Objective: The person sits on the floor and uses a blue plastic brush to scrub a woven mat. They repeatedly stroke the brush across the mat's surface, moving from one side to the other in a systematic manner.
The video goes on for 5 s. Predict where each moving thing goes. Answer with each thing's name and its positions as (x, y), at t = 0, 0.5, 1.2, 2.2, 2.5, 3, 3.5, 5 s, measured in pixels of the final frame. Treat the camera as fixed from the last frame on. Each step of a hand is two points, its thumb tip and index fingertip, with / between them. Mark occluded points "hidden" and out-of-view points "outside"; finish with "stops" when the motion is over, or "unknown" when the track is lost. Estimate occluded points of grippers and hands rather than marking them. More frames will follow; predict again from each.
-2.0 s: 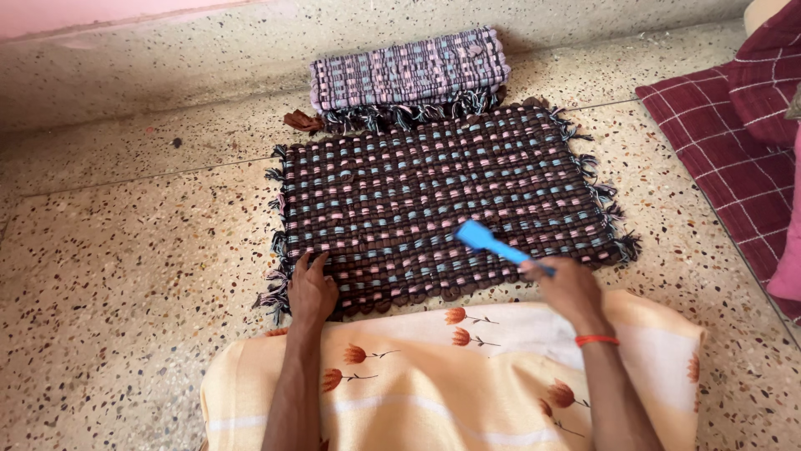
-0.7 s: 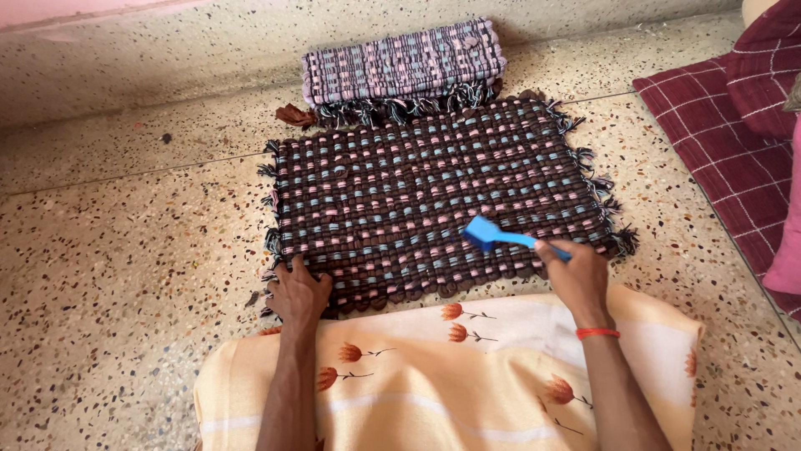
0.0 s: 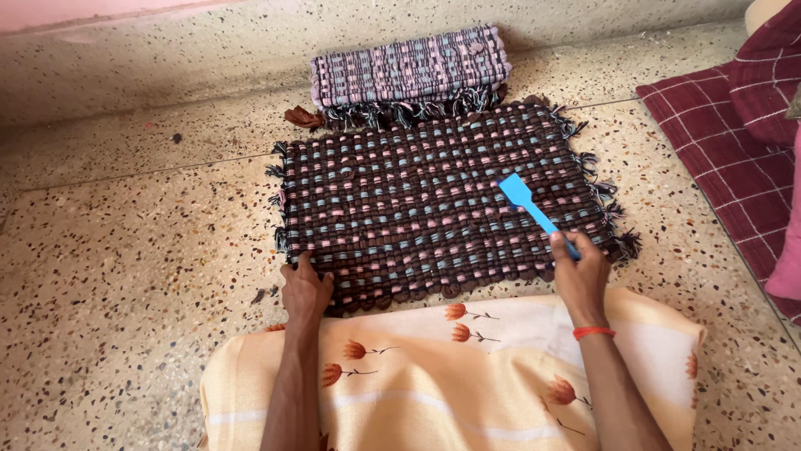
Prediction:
blue plastic brush: (538, 215) (518, 227) (534, 220) (688, 214) outside (527, 206) (534, 203) (355, 272)
dark brown woven mat: (441, 205) (441, 205) (441, 207) (453, 215) (480, 235) (441, 205) stops
left hand: (329, 275)/(304, 253) (334, 280)/(307, 255) (304, 252)/(323, 240) (309, 266)/(317, 247) (225, 248)/(221, 226) (340, 269)/(296, 245) (347, 290)/(319, 256) (377, 273)/(378, 255)
right hand: (554, 235)/(553, 241) (529, 243)/(536, 251) (561, 237)/(557, 253) (612, 237)/(626, 239) (781, 126)/outside (506, 241)/(538, 240) (523, 227)/(551, 239) (451, 280)/(467, 246)

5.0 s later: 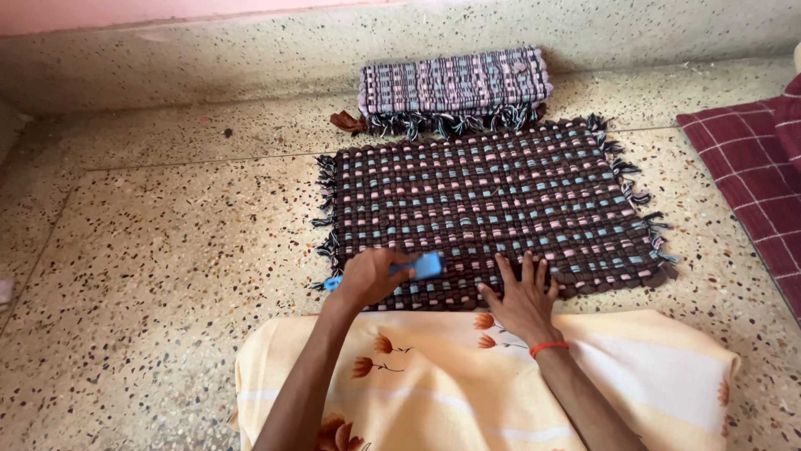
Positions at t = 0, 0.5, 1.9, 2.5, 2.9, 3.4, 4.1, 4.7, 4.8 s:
blue plastic brush: (390, 269) (312, 279) (334, 273) (314, 272) (375, 276) (387, 266) (379, 266) (405, 296) (378, 277)
left hand: (412, 272)/(414, 255) (332, 272)/(320, 275) (344, 266)/(331, 270) (322, 269)/(304, 281) (384, 271)/(365, 285) (395, 263)/(386, 262) (386, 267)/(380, 270) (415, 300)/(406, 297) (383, 281)/(371, 280)

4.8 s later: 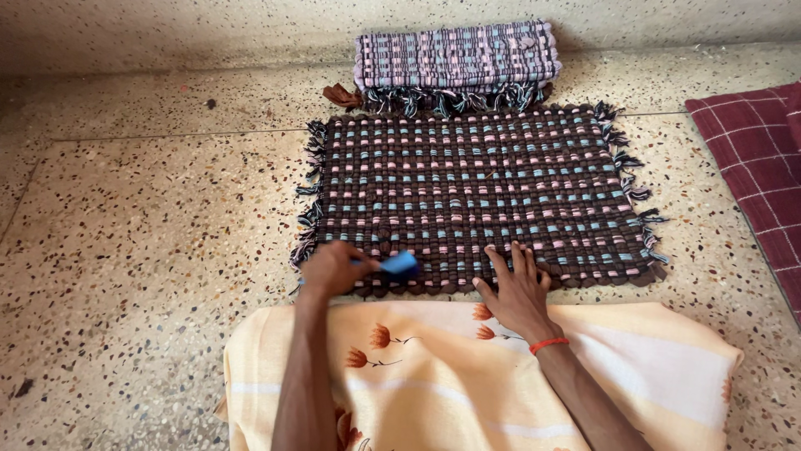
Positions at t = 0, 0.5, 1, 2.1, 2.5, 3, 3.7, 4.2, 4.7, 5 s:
blue plastic brush: (369, 264) (380, 277) (374, 284) (378, 255) (369, 233) (342, 221) (370, 233) (363, 226) (358, 222) (298, 223)
left hand: (374, 269)/(363, 267) (393, 279)/(386, 274) (377, 279)/(372, 276) (389, 251)/(368, 268) (364, 233)/(363, 235) (343, 220)/(338, 229) (355, 233)/(364, 239) (347, 226)/(356, 235) (348, 226)/(351, 234) (304, 222)/(295, 230)

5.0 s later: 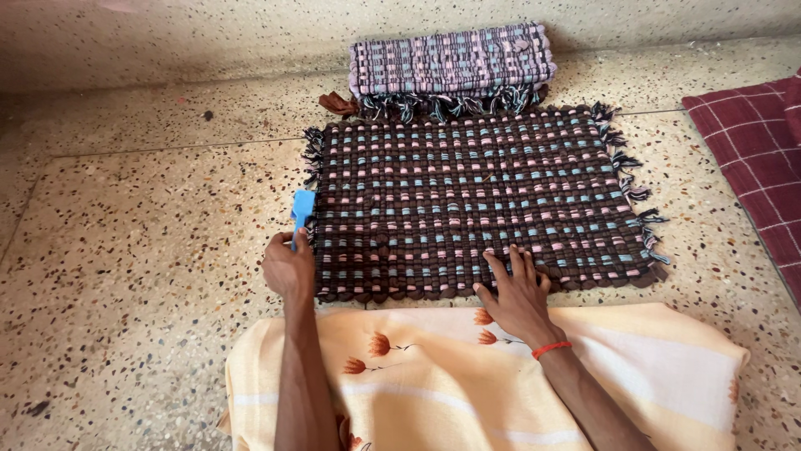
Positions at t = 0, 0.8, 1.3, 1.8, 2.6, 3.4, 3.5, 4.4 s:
blue plastic brush: (298, 233) (382, 242) (414, 257) (429, 260) (505, 243) (514, 250) (517, 253) (506, 258)
left hand: (303, 231)/(295, 240) (373, 249)/(376, 256) (419, 270)/(425, 262) (436, 288)/(436, 268) (396, 279)/(384, 250) stops
right hand: (478, 289)/(488, 255) (479, 289)/(489, 255) (452, 300)/(449, 292) (439, 310)/(445, 293) (536, 238)/(528, 244) (520, 245)/(517, 235) (516, 245)/(515, 239) (516, 246)/(516, 246)

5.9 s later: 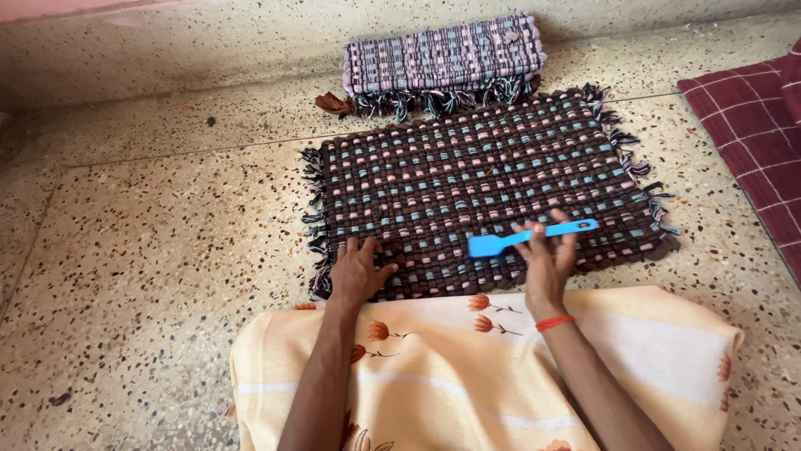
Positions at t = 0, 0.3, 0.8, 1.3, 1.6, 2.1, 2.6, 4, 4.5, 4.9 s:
blue plastic brush: (532, 234) (505, 238) (482, 249) (492, 241) (488, 243) (452, 262) (470, 247) (431, 267) (448, 246) (465, 232)
left hand: (396, 269)/(376, 251) (396, 270)/(374, 252) (397, 270)/(375, 252) (396, 271)/(375, 252) (396, 271)/(375, 252) (394, 272)/(375, 251) (397, 272)/(376, 253) (383, 270)/(344, 245) stops
right hand: (535, 228)/(545, 215) (514, 232)/(519, 225) (492, 242)/(497, 236) (503, 235)/(510, 236) (492, 244)/(500, 240) (463, 263)/(469, 261) (479, 249)/(487, 247) (458, 282)/(449, 263) (458, 265)/(454, 265) (471, 253)/(472, 249)

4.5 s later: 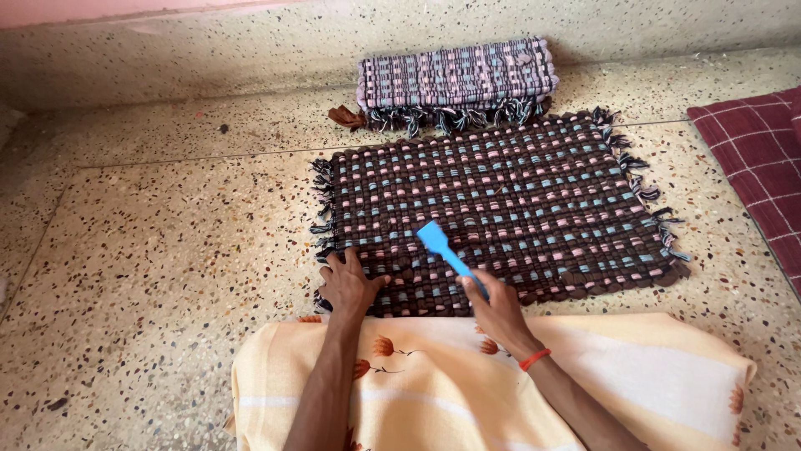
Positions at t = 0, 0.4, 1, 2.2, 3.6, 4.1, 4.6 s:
blue plastic brush: (454, 262) (472, 248) (467, 254) (433, 259) (381, 264) (385, 260) (375, 264)
left hand: (389, 282)/(350, 251) (389, 280)/(347, 251) (389, 278)/(354, 248) (373, 282)/(356, 278) (375, 275)/(337, 265) (375, 277)/(356, 282) (383, 285)/(369, 302)
right hand: (464, 281)/(459, 281) (477, 269)/(478, 266) (474, 274)/(472, 271) (446, 279)/(447, 281) (395, 275)/(395, 286) (397, 273)/(399, 281) (392, 280)/(390, 285)

